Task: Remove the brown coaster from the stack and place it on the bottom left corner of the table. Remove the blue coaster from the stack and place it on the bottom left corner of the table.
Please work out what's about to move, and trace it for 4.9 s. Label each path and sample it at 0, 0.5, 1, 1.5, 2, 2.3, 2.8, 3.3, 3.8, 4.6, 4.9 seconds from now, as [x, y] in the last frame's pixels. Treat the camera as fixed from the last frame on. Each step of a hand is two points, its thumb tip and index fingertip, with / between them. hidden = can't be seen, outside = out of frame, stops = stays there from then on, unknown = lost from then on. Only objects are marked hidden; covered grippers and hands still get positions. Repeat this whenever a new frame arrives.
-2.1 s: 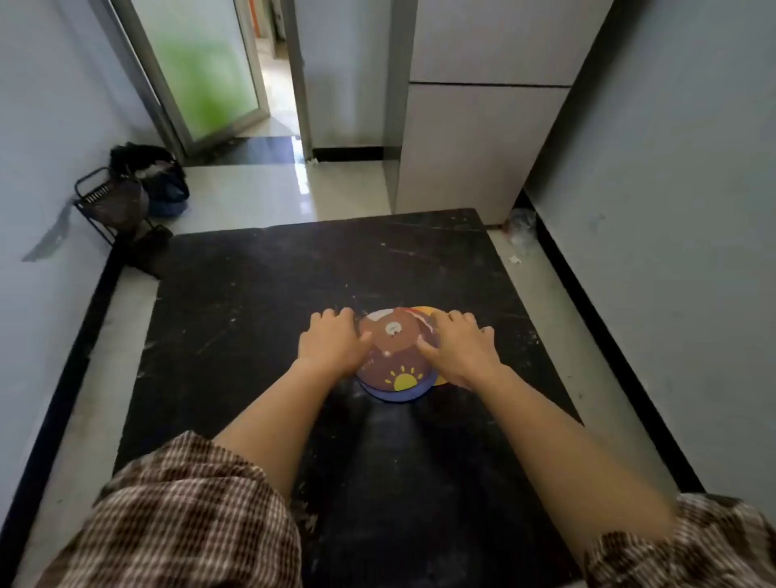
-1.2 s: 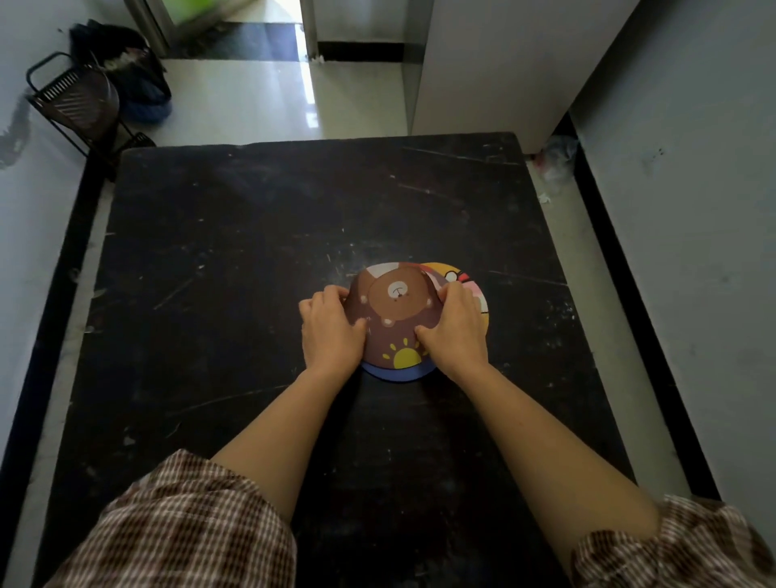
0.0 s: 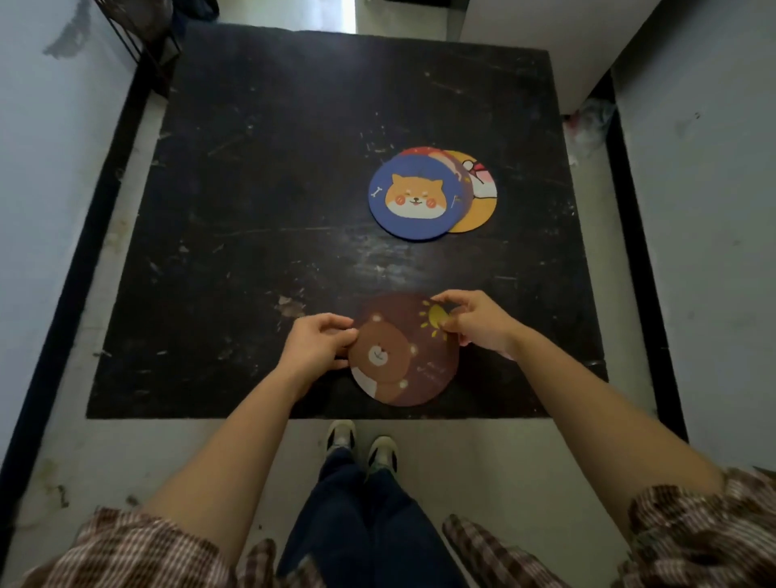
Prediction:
brown bear coaster: [404, 348] [392, 350] [386, 357] stops
left hand: [355, 331]/[354, 325] [338, 353]/[334, 351] [330, 372]/[329, 376] [328, 372]/[327, 376] [338, 346]/[330, 361] [381, 296]/[372, 289] [507, 288]/[485, 274] [577, 264]/[546, 253] [537, 205]/[506, 203] [457, 213]/[431, 234] [439, 215]/[401, 229]
right hand: [441, 322]/[427, 311] [442, 340]/[430, 313] [429, 337]/[429, 322] [430, 336]/[429, 323] [426, 332]/[433, 327] [452, 312]/[461, 313] [560, 288]/[564, 271] [609, 256]/[604, 237] [562, 190]/[547, 173] [466, 163]/[447, 155] [446, 172]/[429, 157]

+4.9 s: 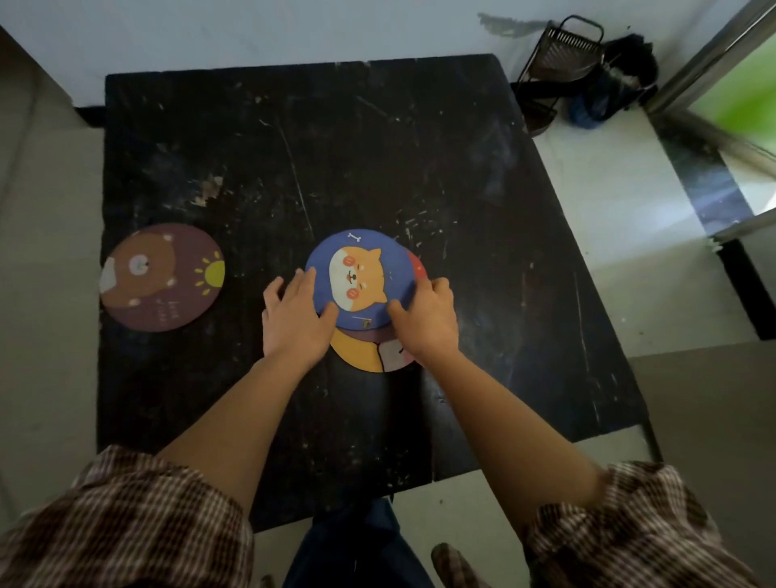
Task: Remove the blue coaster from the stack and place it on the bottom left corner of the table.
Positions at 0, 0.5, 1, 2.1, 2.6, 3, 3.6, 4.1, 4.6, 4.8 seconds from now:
blue dog coaster: [359, 279] [359, 279] [392, 368] [404, 418] [403, 404] [402, 416] stops
left hand: [329, 299]/[305, 263] [334, 308]/[328, 276] [353, 339]/[352, 338] [358, 396]/[358, 397] [357, 398]/[350, 405] [360, 409]/[348, 402] [363, 409]/[347, 396] [360, 407]/[341, 385] [379, 361]/[368, 349] [420, 345]/[407, 332]
right hand: [391, 300]/[415, 283] [387, 291]/[393, 275] [433, 343]/[414, 332] [407, 329]/[421, 342] [416, 323]/[417, 325] [441, 376]/[445, 380] [448, 380]/[448, 382] [445, 383]/[448, 380] [460, 363]/[471, 361] [490, 344]/[500, 335]

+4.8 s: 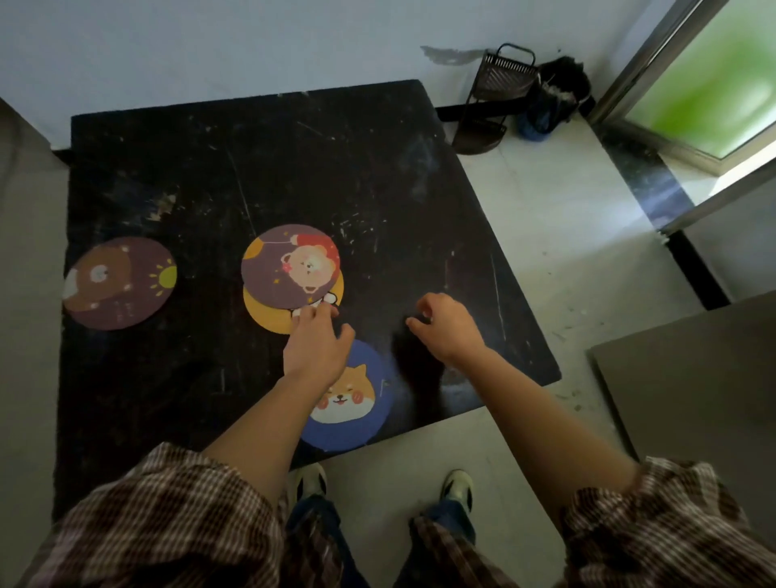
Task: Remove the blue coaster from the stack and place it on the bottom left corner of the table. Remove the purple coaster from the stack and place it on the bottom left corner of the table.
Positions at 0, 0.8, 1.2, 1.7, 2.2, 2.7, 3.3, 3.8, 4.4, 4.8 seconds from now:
purple coaster with pink bear: [291, 267] [291, 267] [291, 267] [291, 267] [291, 267] [291, 267] [293, 261] [326, 233] [417, 191] [433, 198]
left hand: [344, 321]/[335, 313] [486, 258]/[465, 253] [459, 219]/[439, 218] [423, 212]/[397, 223] [397, 239]/[377, 262] [326, 258]/[303, 280] [318, 271]/[291, 295] [342, 259]/[339, 258] [430, 218]/[421, 223] [449, 221]/[445, 233]
right hand: [408, 318]/[419, 311] [527, 249]/[520, 232] [493, 206]/[484, 193] [441, 183]/[421, 176] [394, 198]/[367, 195] [321, 219]/[297, 213] [285, 229]/[279, 219] [335, 200]/[331, 209] [408, 156]/[411, 158] [426, 167]/[424, 168]

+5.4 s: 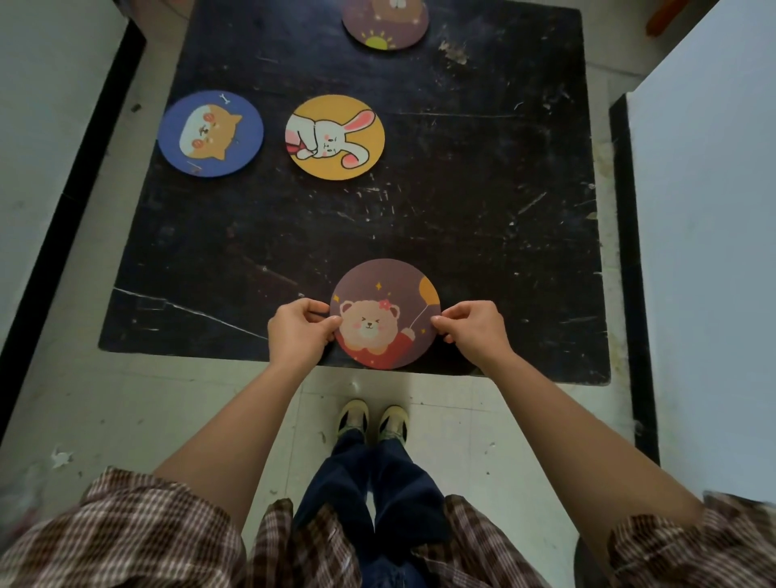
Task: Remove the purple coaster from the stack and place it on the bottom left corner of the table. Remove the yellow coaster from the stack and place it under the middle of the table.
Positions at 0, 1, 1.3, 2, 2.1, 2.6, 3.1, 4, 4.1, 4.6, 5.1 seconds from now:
yellow rabbit coaster: [335, 137] [335, 137] [335, 137] [335, 137] [335, 137] [335, 137] [335, 137] [335, 137] [335, 137] [338, 142] [409, 135]
left hand: [340, 316]/[329, 312] [346, 320]/[335, 316] [351, 311]/[331, 309] [482, 249]/[457, 233] [511, 248]/[482, 233] [566, 227]/[530, 221] [514, 192]/[481, 195] [394, 150]/[371, 168] [372, 141]/[353, 165] [366, 145]/[325, 165] [425, 147]/[404, 168]
right hand: [431, 316]/[435, 318] [437, 316]/[441, 322] [434, 313]/[448, 311] [529, 258]/[538, 243] [552, 260]/[560, 243] [605, 223]/[598, 205] [552, 169]/[538, 152] [396, 96]/[374, 90] [379, 96]/[359, 88] [356, 110]/[345, 96] [397, 98]/[373, 100]

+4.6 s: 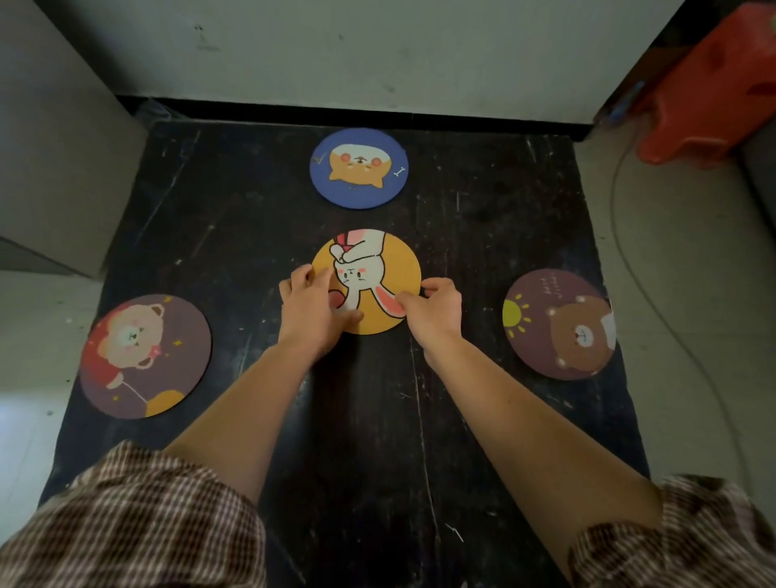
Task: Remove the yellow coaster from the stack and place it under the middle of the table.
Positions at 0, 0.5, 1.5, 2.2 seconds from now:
yellow rabbit coaster: [366, 281] [380, 362] [376, 574] [375, 585]
left hand: [360, 310]/[332, 269] [340, 377]/[319, 355] [318, 569]/[310, 563] outside
right hand: [398, 293]/[419, 280] [418, 339]/[412, 311] [425, 538]/[432, 520] [442, 578]/[440, 534]

